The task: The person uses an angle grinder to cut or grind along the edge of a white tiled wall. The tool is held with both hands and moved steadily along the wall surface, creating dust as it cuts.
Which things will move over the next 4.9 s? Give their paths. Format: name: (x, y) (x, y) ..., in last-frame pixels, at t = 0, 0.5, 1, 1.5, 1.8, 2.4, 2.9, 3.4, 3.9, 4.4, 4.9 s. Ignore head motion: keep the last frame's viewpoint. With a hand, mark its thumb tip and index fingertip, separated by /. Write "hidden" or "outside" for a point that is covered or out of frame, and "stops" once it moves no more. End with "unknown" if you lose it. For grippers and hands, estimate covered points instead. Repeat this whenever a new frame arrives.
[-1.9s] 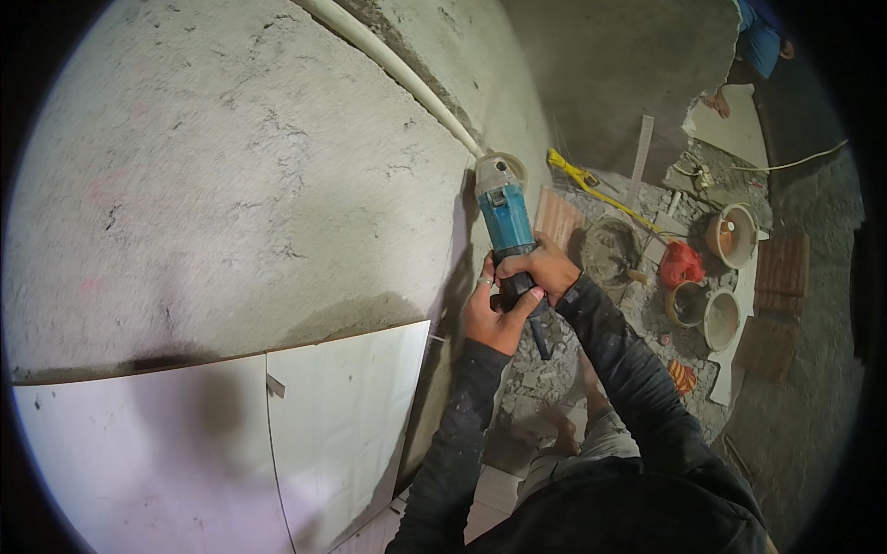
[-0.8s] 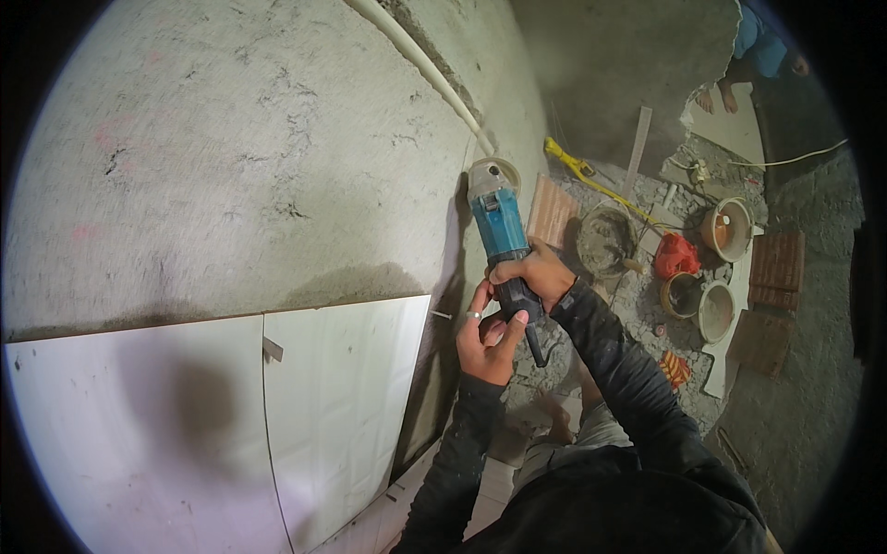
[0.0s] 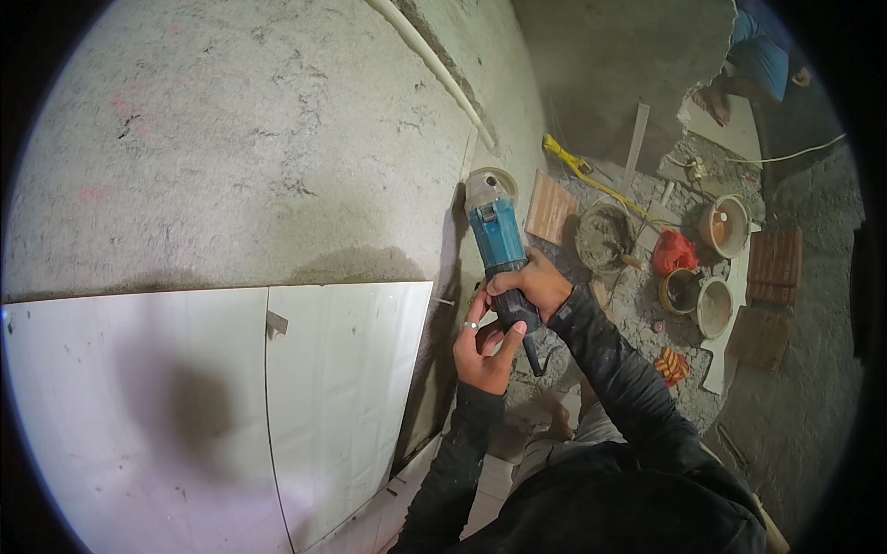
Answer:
teal angle grinder: (499, 247) (496, 259) (494, 273) (491, 285) (490, 287) (490, 302) (489, 310) (489, 314) (503, 331) (496, 350) (491, 352)
left hand: (520, 325)/(485, 291) (518, 340)/(481, 304) (518, 356)/(480, 318) (513, 367)/(479, 330) (514, 370)/(478, 332) (514, 386)/(480, 347) (514, 392)/(482, 354) (515, 398)/(483, 360) (526, 416)/(489, 375) (521, 428)/(483, 385) (519, 430)/(480, 388)
right hand: (492, 286)/(491, 270) (489, 298)/(492, 279) (489, 315)/(496, 287) (486, 326)/(489, 304) (486, 329)/(493, 302) (488, 346)/(492, 317) (486, 354)/(487, 328) (486, 362)/(489, 332) (499, 381)/(500, 346) (492, 397)/(491, 370) (488, 400)/(487, 373)

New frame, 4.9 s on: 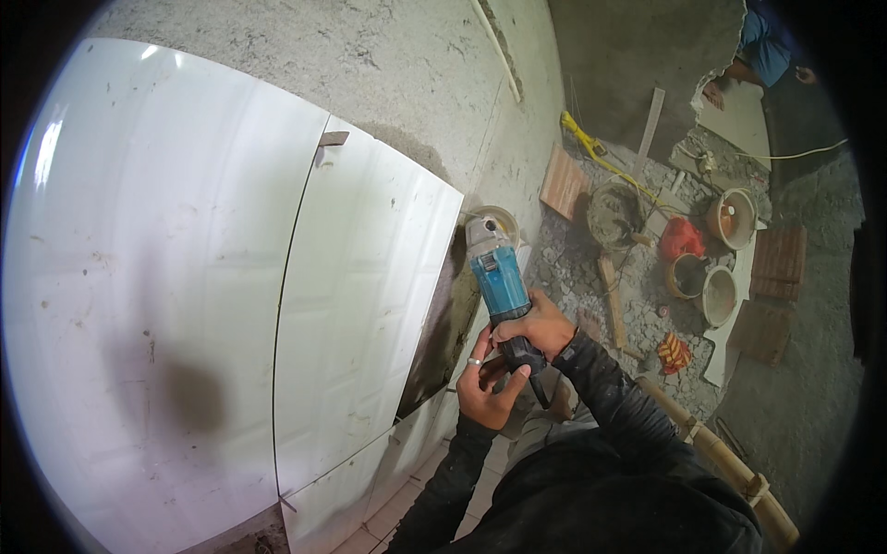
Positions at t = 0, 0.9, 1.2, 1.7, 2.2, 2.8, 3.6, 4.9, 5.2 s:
teal angle grinder: (502, 288) (496, 290) (495, 287) (495, 301) (513, 301) (575, 165) (574, 77) (560, 63) (560, 63)
left hand: (526, 370)/(489, 326) (521, 372)/(485, 330) (520, 369)/(484, 327) (520, 381)/(481, 338) (537, 385)/(501, 339) (573, 341)/(552, 304) (595, 112)/(557, 94) (580, 94)/(553, 85) (580, 95)/(551, 85)
right hand: (497, 333)/(496, 311) (492, 334)/(492, 316) (492, 331)/(492, 311) (492, 347)/(494, 319) (509, 347)/(510, 324) (565, 202)/(563, 190) (568, 98)/(566, 94) (555, 83)/(548, 84) (555, 83)/(547, 84)

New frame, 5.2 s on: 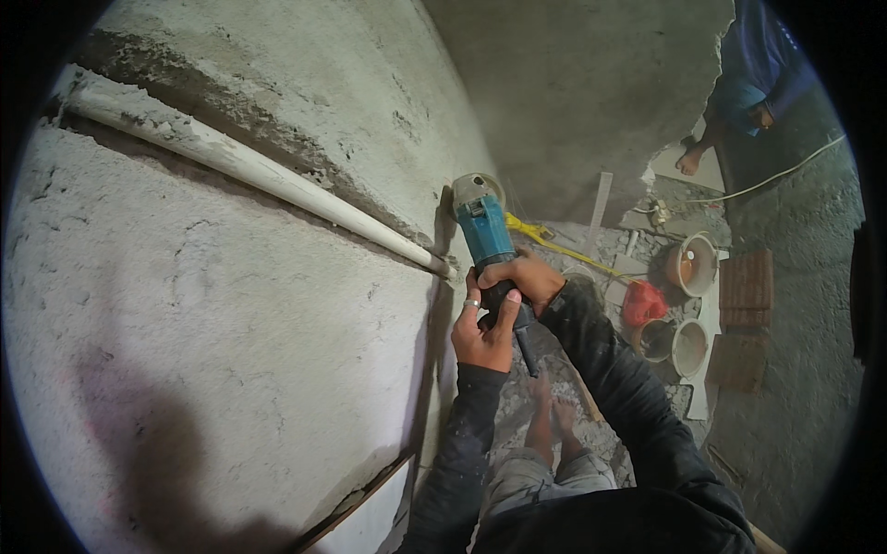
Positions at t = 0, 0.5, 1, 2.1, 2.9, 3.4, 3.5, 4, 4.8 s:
teal angle grinder: (488, 241) (488, 246) (484, 258) (480, 278) (479, 282) (495, 271) (499, 262) (503, 237) (499, 241)
left hand: (514, 292)/(480, 268) (513, 299)/(485, 277) (511, 312)/(483, 289) (507, 332)/(477, 306) (500, 338)/(469, 310) (517, 327)/(485, 299) (523, 320)/(486, 290) (529, 292)/(495, 267) (526, 296)/(494, 272)
right hand: (484, 280)/(476, 270) (482, 287)/(472, 278) (479, 297)/(472, 287) (475, 317)/(469, 305) (469, 322)/(465, 308) (486, 309)/(480, 295) (493, 301)/(490, 289) (498, 278)/(489, 271) (495, 282)/(486, 276)

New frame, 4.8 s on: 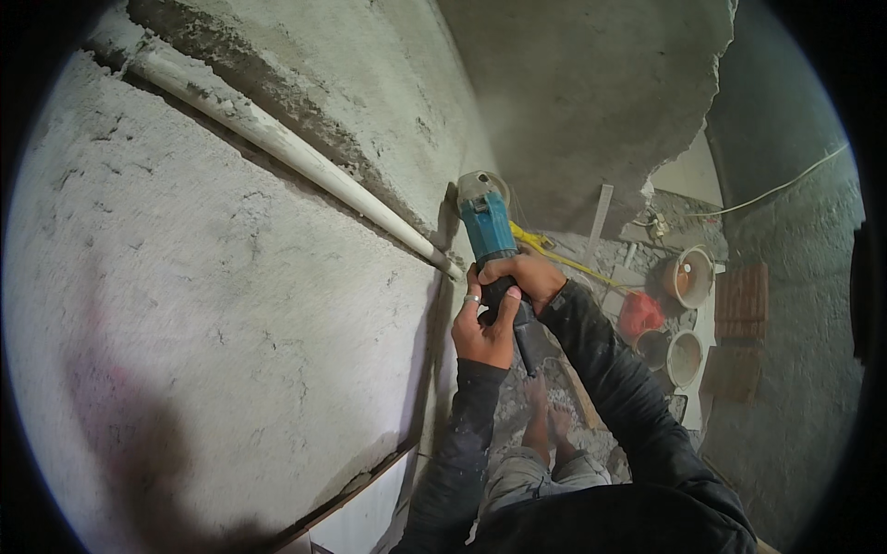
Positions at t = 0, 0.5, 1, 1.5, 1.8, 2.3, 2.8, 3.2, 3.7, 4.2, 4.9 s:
teal angle grinder: (491, 238) (486, 247) (484, 260) (483, 270) (481, 276) (476, 279) (483, 267) (484, 255) (482, 254) (478, 264) (476, 275)
left hand: (514, 289)/(486, 266) (513, 298)/(477, 273) (510, 313)/(482, 289) (507, 323)/(469, 294) (506, 331)/(473, 303) (500, 332)/(463, 304) (505, 319)/(475, 295) (507, 306)/(480, 286) (506, 303)/(472, 282) (500, 314)/(468, 288) (497, 326)/(470, 304)
right hand: (486, 275)/(478, 270) (482, 286)/(474, 278) (479, 298)/(471, 289) (477, 308)/(470, 299) (475, 314)/(467, 305) (471, 317)/(464, 307) (475, 304)/(467, 297) (477, 291)/(470, 283) (476, 289)/(468, 280) (470, 300)/(463, 290) (469, 312)/(464, 301)

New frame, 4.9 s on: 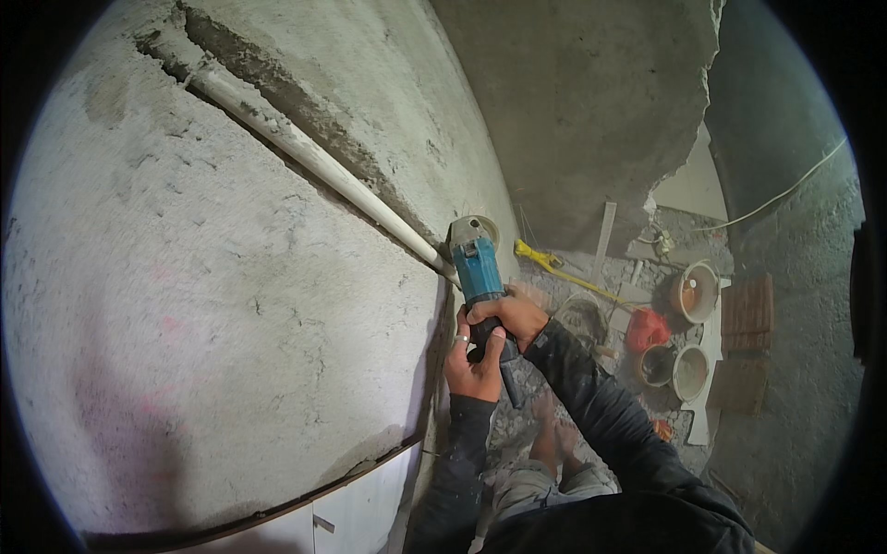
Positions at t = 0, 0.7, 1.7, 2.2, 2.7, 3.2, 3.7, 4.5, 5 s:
teal angle grinder: (480, 283) (512, 274) (496, 264) (491, 273) (487, 281) (486, 289) (493, 294) (495, 360) (491, 361)
left hand: (499, 331)/(474, 311) (528, 318)/(496, 293) (513, 306)/(491, 292) (509, 316)/(479, 295) (506, 324)/(479, 307) (503, 333)/(474, 313) (509, 344)/(481, 322) (515, 412)/(493, 391) (513, 414)/(482, 383)
right hand: (472, 317)/(468, 308) (505, 305)/(499, 301) (490, 296)/(484, 291) (484, 304)/(480, 297) (482, 311)/(477, 305) (479, 320)/(474, 312) (484, 328)/(480, 318) (490, 401)/(484, 385) (487, 400)/(483, 381)

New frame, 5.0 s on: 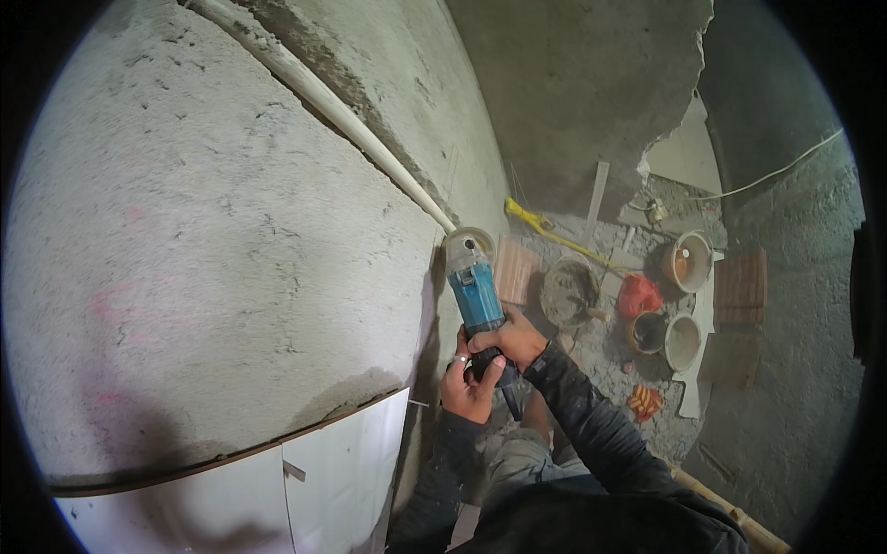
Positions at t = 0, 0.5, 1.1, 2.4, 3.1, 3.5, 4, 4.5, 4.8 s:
left hand: (500, 359)/(468, 328) (493, 360)/(479, 352) (492, 351)/(469, 328) (502, 358)/(467, 325) (498, 354)/(461, 320) (492, 357)/(456, 321) (491, 354)/(454, 321) (489, 358)/(461, 330) (488, 363)/(453, 333)
right hand: (473, 344)/(469, 325) (466, 352)/(459, 330) (465, 338)/(460, 324) (474, 346)/(468, 327) (470, 339)/(465, 323) (463, 342)/(457, 329) (461, 338)/(455, 326) (458, 345)/(454, 332) (457, 350)/(453, 337)

